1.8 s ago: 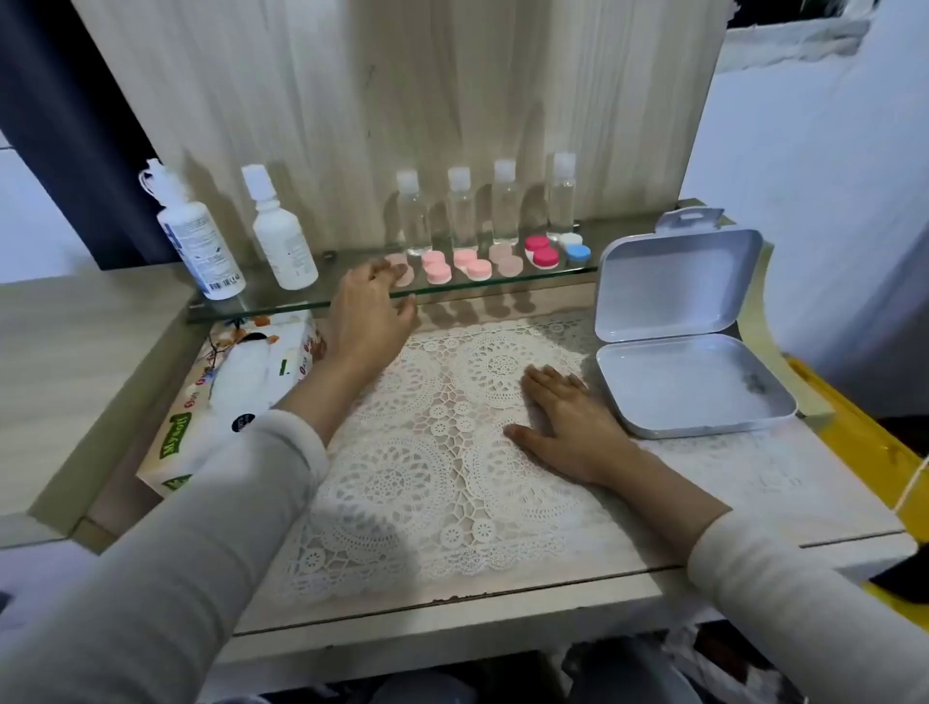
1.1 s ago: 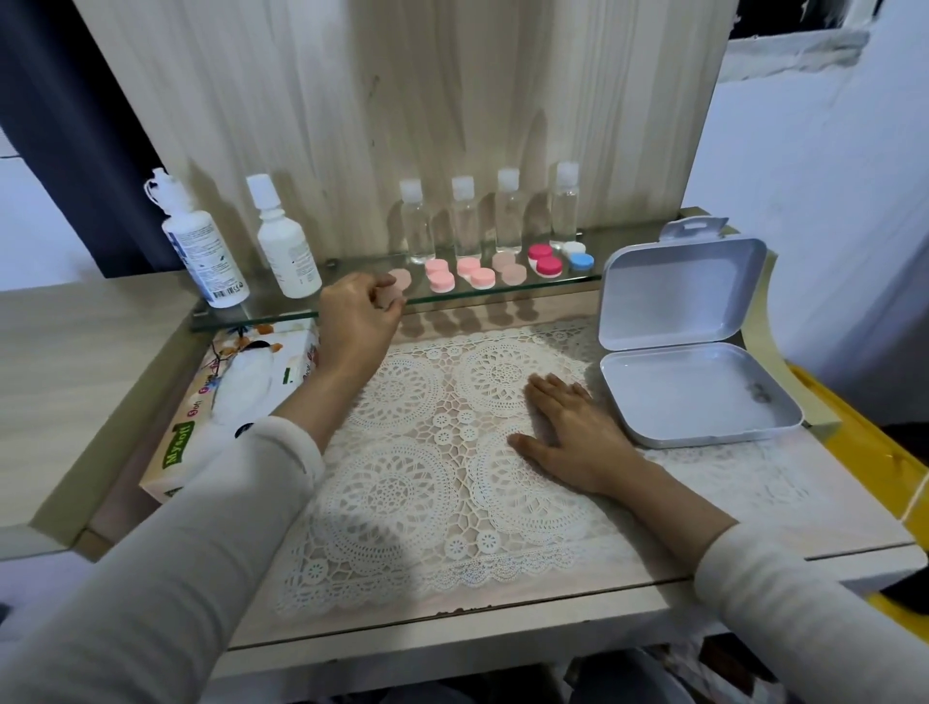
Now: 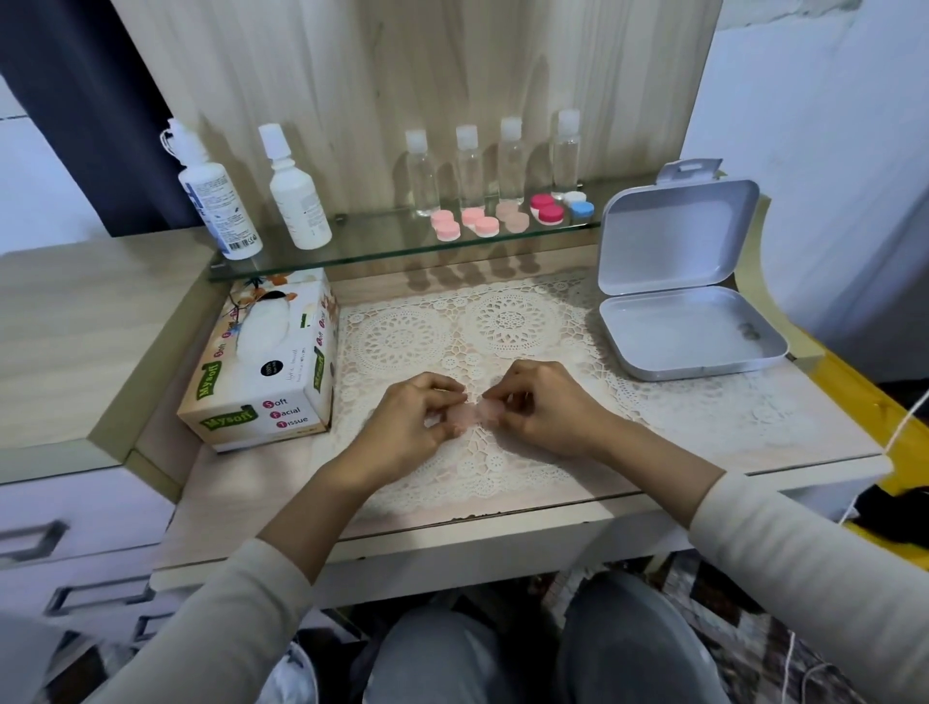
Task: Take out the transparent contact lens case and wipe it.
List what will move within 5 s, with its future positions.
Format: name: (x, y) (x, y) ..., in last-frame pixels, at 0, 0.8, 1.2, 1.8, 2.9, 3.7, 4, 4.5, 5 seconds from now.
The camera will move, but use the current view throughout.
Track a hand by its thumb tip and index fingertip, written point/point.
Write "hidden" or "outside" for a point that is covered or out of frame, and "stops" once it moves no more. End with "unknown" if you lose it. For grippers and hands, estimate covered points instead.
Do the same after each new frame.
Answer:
pale pink lens case cap: (462, 417) (459, 415) (460, 415) (447, 401) (425, 427) stops
right hand: (484, 409)/(477, 396) (480, 413)/(479, 397) (483, 412)/(476, 398) (481, 414)/(478, 399) (472, 423)/(490, 399) (492, 417)/(481, 392) (480, 422)/(482, 401) (494, 410)/(472, 396) (488, 405)/(475, 385)

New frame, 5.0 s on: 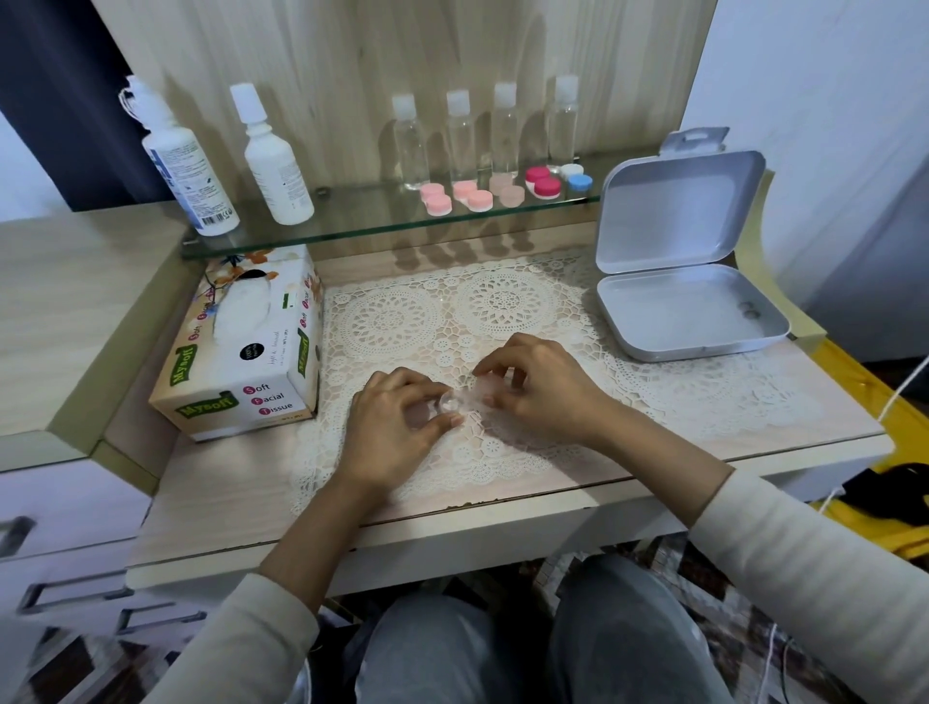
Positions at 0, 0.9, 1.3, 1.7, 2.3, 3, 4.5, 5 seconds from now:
transparent contact lens case base: (467, 399) (470, 398) (480, 383) (627, 317) (680, 299) (680, 304) (468, 385) (468, 400)
left hand: (463, 411)/(452, 385) (463, 412)/(451, 383) (464, 405)/(445, 371) (548, 363)/(537, 334) (591, 364)/(575, 336) (593, 368)/(575, 339) (430, 412)/(409, 365) (430, 428)/(407, 372)
right hand: (483, 389)/(470, 367) (477, 409)/(482, 379) (499, 383)/(496, 358) (627, 322)/(628, 297) (701, 303)/(682, 283) (710, 290)/(681, 284) (483, 385)/(485, 360) (479, 400)/(483, 375)

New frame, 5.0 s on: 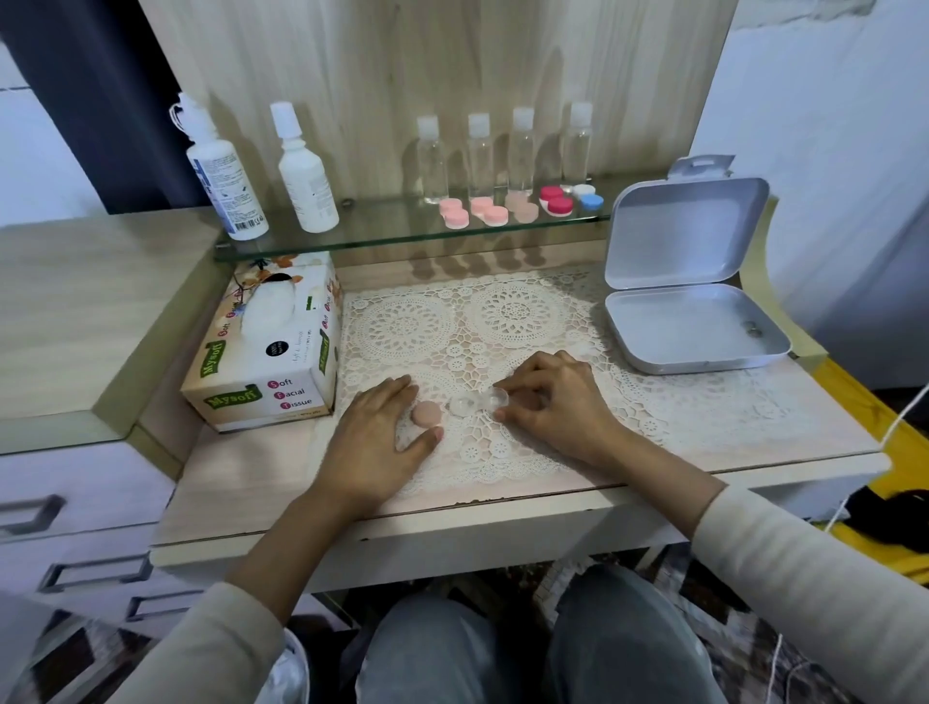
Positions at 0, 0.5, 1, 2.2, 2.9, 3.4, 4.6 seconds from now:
transparent contact lens case base: (478, 404) (479, 405) (479, 405) (479, 405) (479, 405) (466, 379) (474, 366)
white facial tissue: (269, 312) (269, 312) (269, 312) (290, 250) (433, 330) (493, 373) (481, 411)
left hand: (441, 427)/(420, 375) (417, 388)/(405, 349) (259, 320)/(257, 302) (272, 237)/(270, 229) (462, 300)/(456, 290) (468, 384)/(464, 357) (485, 391)/(476, 350)
right hand: (489, 404)/(492, 381) (495, 361)/(501, 344) (466, 346)/(447, 315) (470, 342)/(452, 316) (441, 329)/(459, 335) (494, 335)/(491, 346) (477, 370)/(474, 366)

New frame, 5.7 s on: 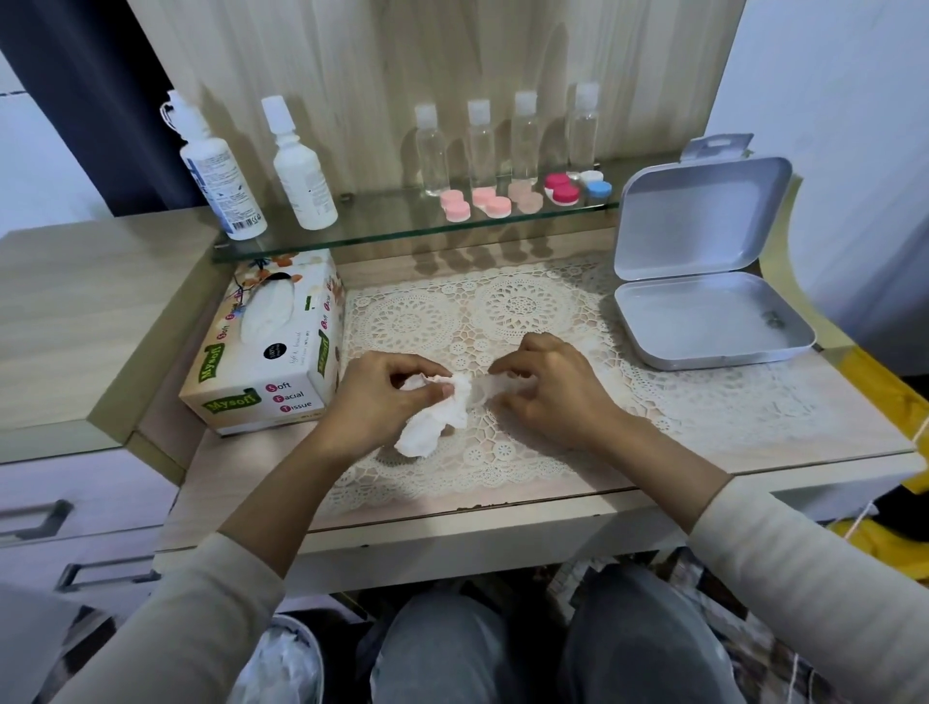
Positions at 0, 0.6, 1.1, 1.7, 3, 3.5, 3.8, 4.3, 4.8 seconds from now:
transparent contact lens case base: (486, 386) (483, 384) (482, 386) (486, 384) (486, 396) (483, 388) (488, 381) (473, 374) (465, 378)
white facial tissue: (434, 412) (450, 401) (459, 394) (462, 391) (461, 402) (425, 403) (453, 403) (450, 405) (554, 369)
left hand: (452, 385)/(455, 372) (477, 416)/(473, 386) (451, 396)/(460, 384) (445, 389)/(458, 382) (460, 407)/(464, 399) (447, 383)/(450, 348) (473, 391)/(469, 371) (474, 382)/(469, 363) (467, 396)/(458, 349)
right hand: (496, 384)/(488, 364) (494, 393)/(493, 369) (489, 396)/(490, 368) (493, 399)/(496, 371) (496, 409)/(493, 380) (495, 397)/(503, 366) (494, 388)/(500, 362) (479, 378)/(488, 375) (538, 351)/(549, 350)

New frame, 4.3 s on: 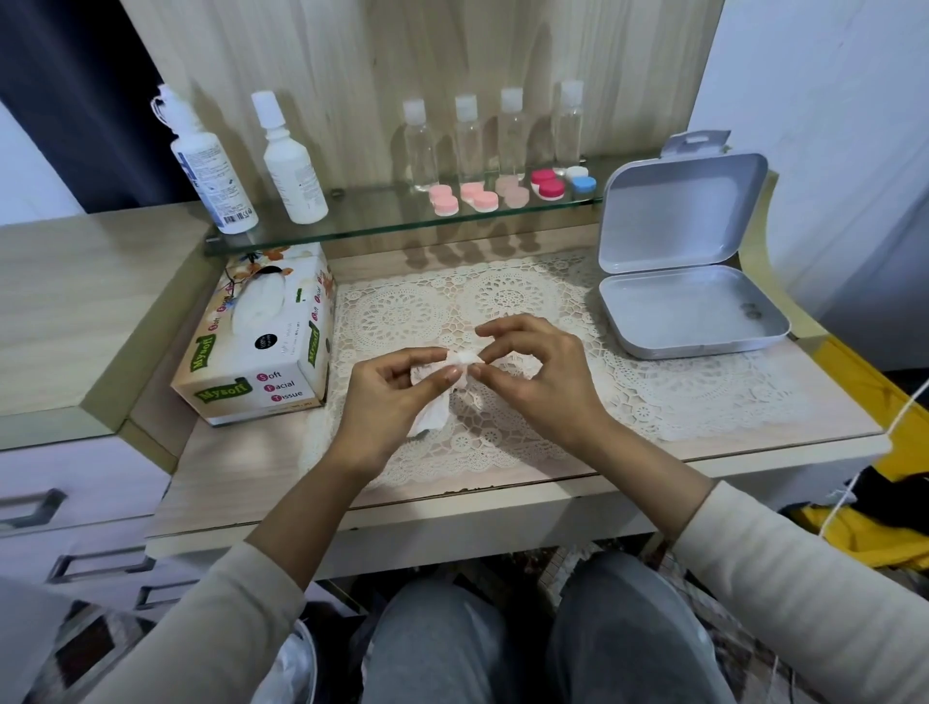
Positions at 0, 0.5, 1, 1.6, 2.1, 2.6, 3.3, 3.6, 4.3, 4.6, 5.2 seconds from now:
transparent contact lens case base: (460, 364) (453, 368) (459, 370) (468, 374) (470, 376) (467, 381) (457, 376) (456, 375) (470, 362) (474, 360) (504, 350)
white facial tissue: (437, 392) (538, 357) (523, 378) (513, 384) (514, 383) (513, 388) (514, 372) (496, 376) (489, 390) (486, 383) (458, 379)
left hand: (460, 370)/(455, 351) (454, 383)/(445, 338) (460, 387)/(453, 353) (469, 390)/(462, 358) (471, 393)/(464, 362) (468, 399)/(459, 369) (451, 393)/(449, 361) (461, 392)/(459, 358) (478, 388)/(474, 348) (488, 397)/(476, 362) (452, 376)/(450, 361)
right hand: (466, 366)/(474, 363) (522, 340)/(533, 339) (480, 372)/(483, 363) (493, 381)/(494, 370) (497, 386)/(495, 372) (495, 394)/(490, 376) (515, 344)/(503, 339) (489, 353)/(489, 345) (482, 358)/(480, 366) (487, 353)/(483, 370) (504, 347)/(500, 337)

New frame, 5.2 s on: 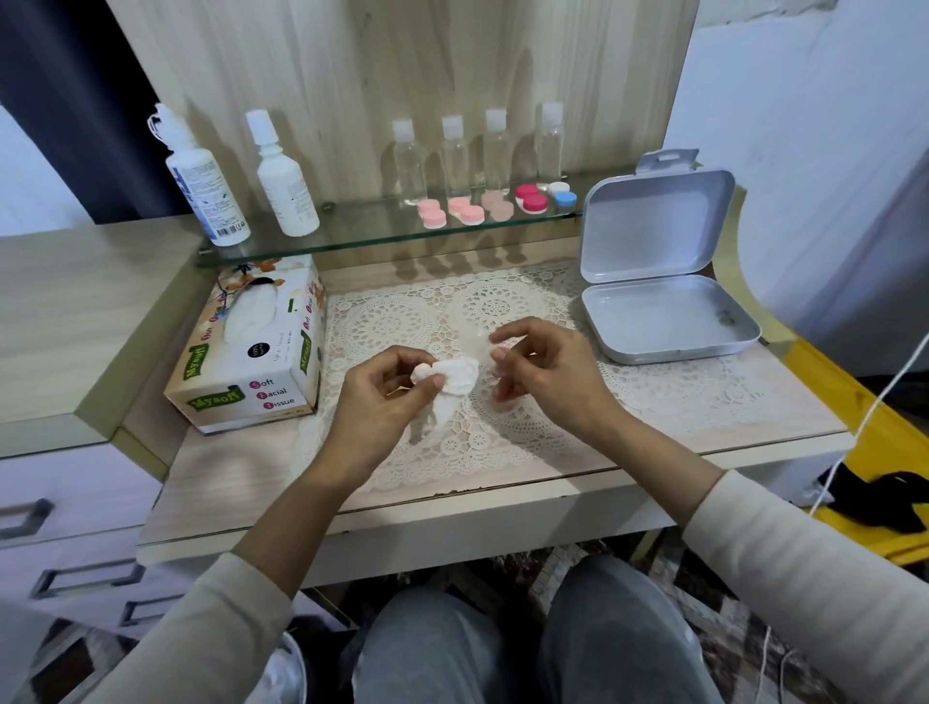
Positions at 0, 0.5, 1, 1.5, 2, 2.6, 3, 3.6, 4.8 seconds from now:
transparent contact lens case base: (491, 356) (481, 380) (472, 377) (474, 374) (478, 376) (479, 379) (482, 381) (461, 371) (453, 377)
white facial tissue: (447, 383) (455, 404) (454, 402) (451, 394) (458, 394) (459, 401) (459, 402) (445, 409) (486, 383)
left hand: (441, 381)/(439, 366) (461, 389)/(454, 364) (457, 387)/(434, 363) (452, 371)/(449, 352) (465, 385)/(458, 354) (464, 390)/(465, 359) (467, 386)/(468, 360) (453, 368)/(462, 355) (456, 382)/(455, 362)
right hand: (491, 353)/(487, 343) (480, 381)/(462, 370) (482, 385)/(472, 361) (480, 380)/(473, 360) (484, 385)/(474, 362) (486, 390)/(474, 364) (487, 390)/(471, 367) (470, 375)/(475, 373) (468, 372)/(490, 370)

